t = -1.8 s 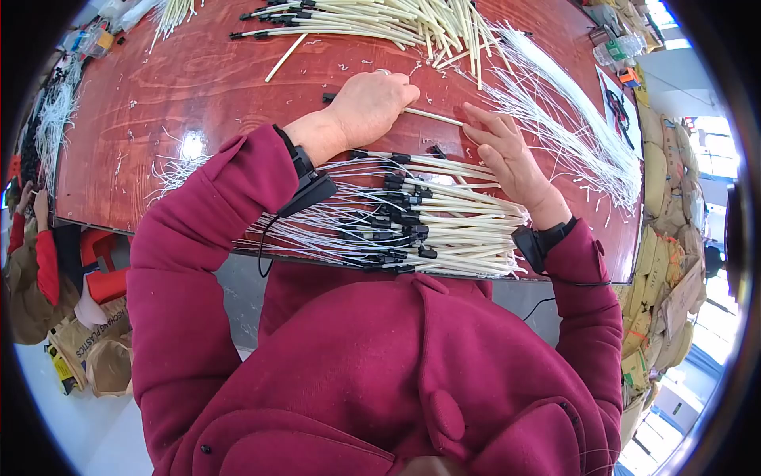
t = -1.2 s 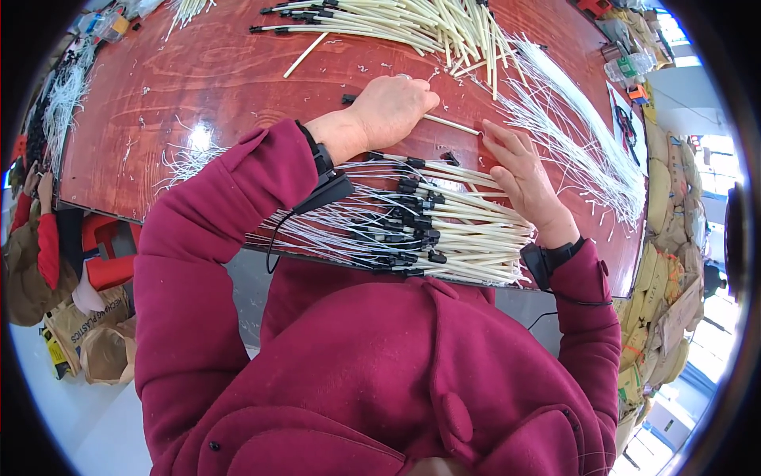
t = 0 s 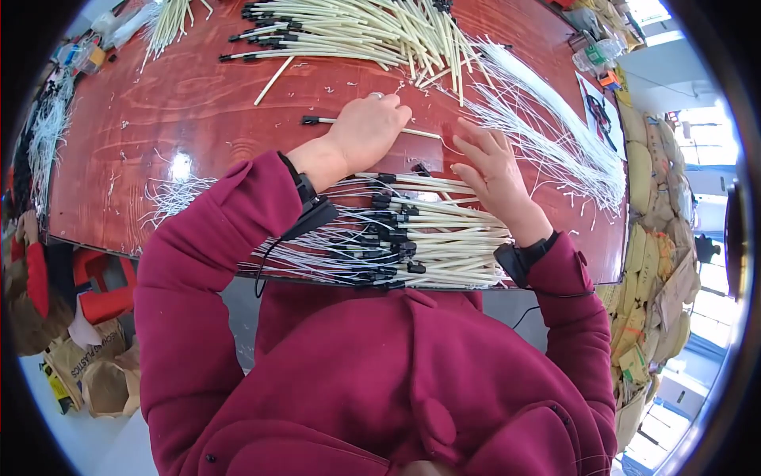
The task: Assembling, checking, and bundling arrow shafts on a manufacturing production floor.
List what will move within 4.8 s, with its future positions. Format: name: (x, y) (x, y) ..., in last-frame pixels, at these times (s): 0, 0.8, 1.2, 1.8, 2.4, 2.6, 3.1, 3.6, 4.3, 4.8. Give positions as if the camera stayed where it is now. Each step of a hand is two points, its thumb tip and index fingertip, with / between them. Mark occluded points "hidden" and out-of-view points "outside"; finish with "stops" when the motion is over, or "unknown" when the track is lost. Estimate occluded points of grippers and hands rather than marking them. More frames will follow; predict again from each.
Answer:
cream tube with black tip: (375, 125) (373, 126) (378, 125) (380, 125) (377, 124) (378, 127) (372, 134) (379, 138) (426, 186) hidden
thin white cord: (449, 148) hidden hidden hidden hidden hidden (317, 128) (309, 120) (283, 165) hidden
left hand: (392, 124)/(393, 123) (394, 125)/(395, 124) (399, 126)/(401, 125) (355, 116)/(357, 94) (317, 123)/(320, 115) (320, 118)/(323, 112) (320, 129)/(320, 116) (295, 118)/(297, 115) (171, 142)/(160, 129) (426, 279)/(473, 190)
right hand: (459, 168)/(457, 139) (451, 169)/(449, 134) (457, 163)/(445, 133) (445, 151)/(441, 117) (428, 148)/(421, 120) (419, 144)/(416, 130) (416, 132)/(418, 133) (424, 134)/(425, 134) (493, 225)/(494, 215) (531, 218)/(529, 201)

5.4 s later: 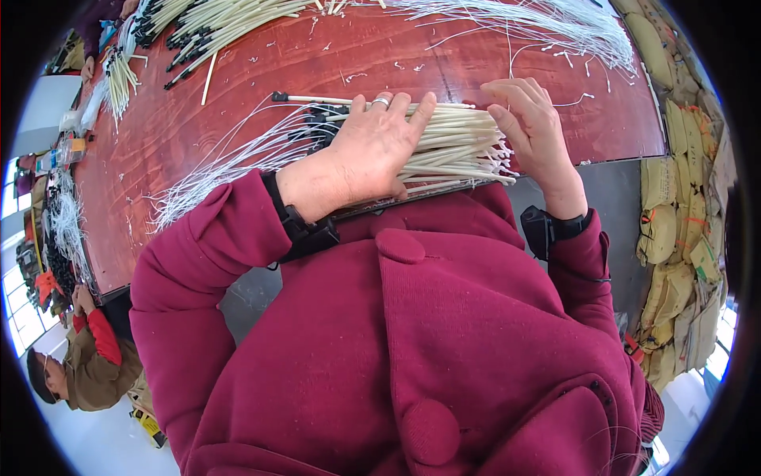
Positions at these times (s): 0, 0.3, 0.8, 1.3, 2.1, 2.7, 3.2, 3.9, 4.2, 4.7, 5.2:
bundle of cream tubes with white cords: (369, 151) (348, 133) (282, 84) (294, 103) (307, 121) (222, 95) (245, 121) (266, 119) (269, 118) (262, 129) (275, 120)
left hand: (398, 180)/(431, 96) (363, 153)/(381, 87) (292, 98)/(283, 77) (306, 101)/(304, 103) (315, 118)/(323, 106) (237, 78)/(222, 45) (271, 134)/(242, 104) (286, 137)/(264, 107) (294, 132)/(258, 99) (253, 152)/(249, 95) (290, 148)/(253, 102)
right hand: (492, 108)/(488, 90) (508, 105)/(501, 84) (355, 115)/(355, 110) (314, 64)/(299, 97) (320, 100)/(309, 110) (216, 46)/(204, 23) (233, 161)/(233, 96) (251, 155)/(254, 131) (231, 160)/(235, 118) (246, 149)/(242, 118) (269, 148)/(255, 120)

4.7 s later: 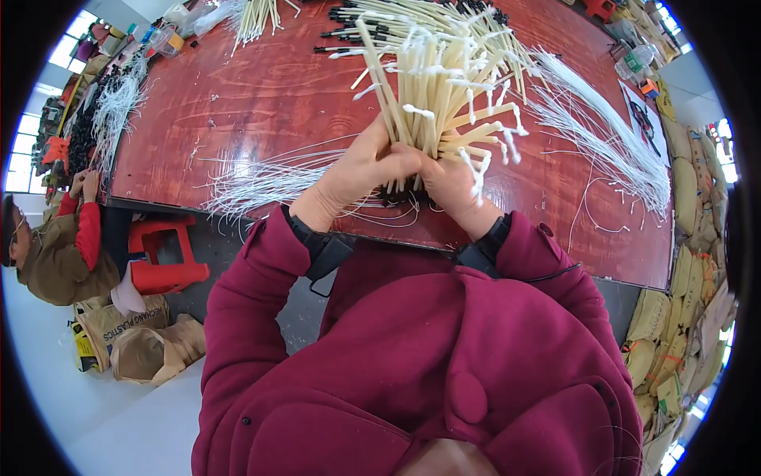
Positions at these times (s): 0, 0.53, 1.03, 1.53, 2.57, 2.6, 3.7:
bundle of cream tubes with white cords: (416, 145) (422, 139) (393, 122) (332, 134) (97, 192) (101, 185) (150, 167)
left hand: (421, 161)/(420, 112) (437, 175)/(421, 119) (422, 151)/(412, 118) (365, 116)/(358, 88) (106, 185)/(95, 184) (119, 180)/(107, 177) (185, 143)/(142, 141)
right hand: (397, 152)/(400, 125) (405, 163)/(397, 132) (385, 180)/(394, 114) (360, 192)/(376, 103) (428, 202)/(418, 194) (432, 196)/(422, 192) (433, 189)/(425, 189)

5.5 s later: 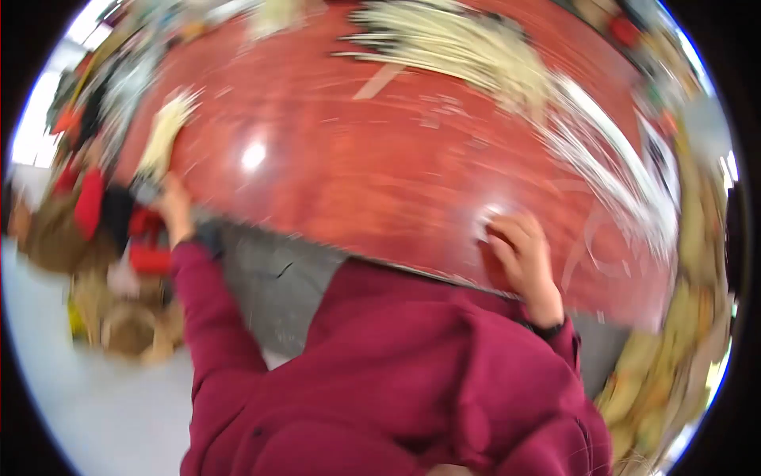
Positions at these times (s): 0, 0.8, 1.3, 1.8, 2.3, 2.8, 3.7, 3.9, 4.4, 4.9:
thin white cord: hidden (595, 204) (565, 222) (536, 220) (527, 220) (519, 214) (520, 215) (521, 216) (530, 198) (512, 197)
cream tube with black tip: hidden hidden hidden hidden (431, 70) (384, 141) (379, 174) (381, 172) (438, 163) (445, 168)
left hand: (193, 160)/(192, 154) (557, 197)/(557, 183) (465, 198)/(465, 195) (453, 181)/(450, 173) (450, 84)/(452, 76) (412, 143)/(422, 135) (410, 179)/(414, 172) (414, 178)/(419, 173) (498, 201)/(501, 188) (393, 166)/(391, 134)
right hand: (500, 246)/(501, 231) (576, 248)/(586, 223) (571, 246)/(588, 220) (537, 267)/(565, 224) (540, 274)/(563, 227) (544, 265)/(565, 227) (542, 264)/(563, 225) (539, 265)/(564, 224) (507, 235)/(539, 191) (504, 214)/(522, 171)

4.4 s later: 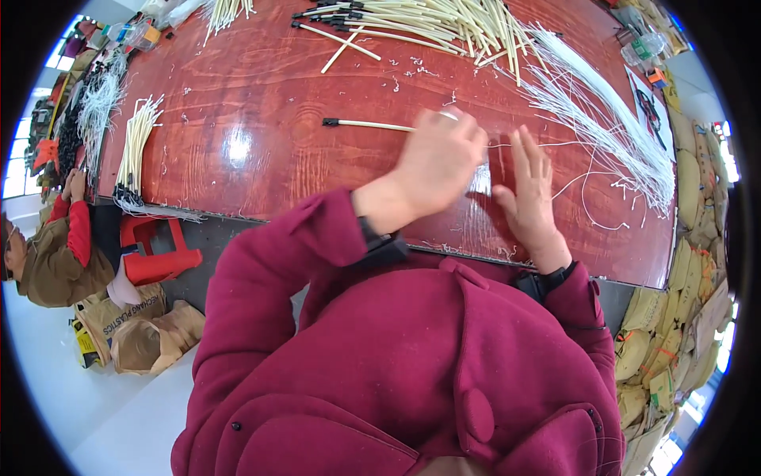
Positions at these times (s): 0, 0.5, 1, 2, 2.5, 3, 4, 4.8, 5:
thin white cord: (502, 145) (482, 147) (501, 167) (506, 171) (513, 166) (513, 156) (509, 167) stops
cream tube with black tip: (392, 126) (402, 129) (439, 139) (440, 145) (444, 145) (445, 141) (443, 148) stops
left hand: (467, 155)/(468, 139) (344, 140)/(334, 107) (384, 141)/(383, 117) (378, 145)/(384, 133) stops
right hand: (484, 188)/(510, 136) (476, 167)/(488, 118) (486, 199)/(505, 150) (502, 202)/(521, 161) (498, 208)/(520, 167) (495, 194)/(520, 154) (499, 201)/(514, 162) (500, 197)/(518, 159) (501, 193)/(520, 154)

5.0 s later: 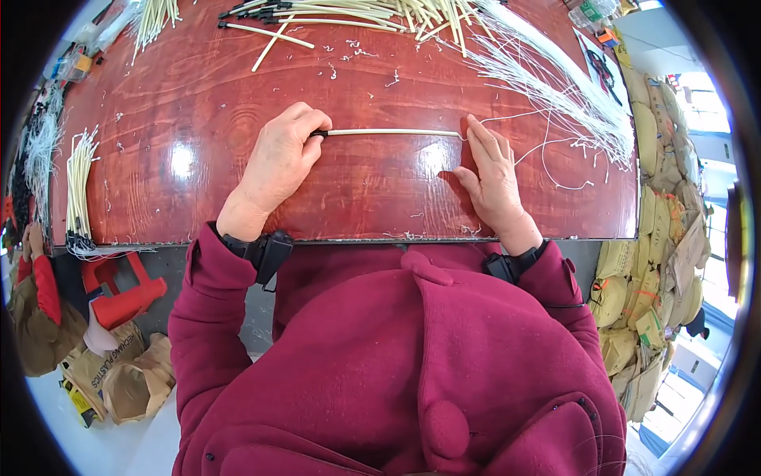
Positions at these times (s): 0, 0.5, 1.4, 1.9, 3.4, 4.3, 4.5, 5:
thin white cord: (463, 138) (462, 138) hidden hidden hidden (319, 226) stops
cream tube with black tip: (386, 131) (387, 130) (394, 130) (379, 153) (430, 225) stops
thin white cord: hidden hidden hidden hidden (535, 127) (454, 136) (439, 131) (431, 130)
left hand: (317, 137)/(324, 128) (315, 138)/(323, 126) (319, 137)/(321, 127) (315, 151)/(313, 145) (475, 181)/(475, 173) (343, 125)/(338, 122) (324, 111)/(316, 108) (287, 37)/(303, 28)
right hand: (454, 167)/(469, 124) (463, 174)/(468, 135) (450, 175)/(460, 129) (425, 161)/(425, 152) (502, 163)/(517, 137) (477, 179)/(486, 134) stops

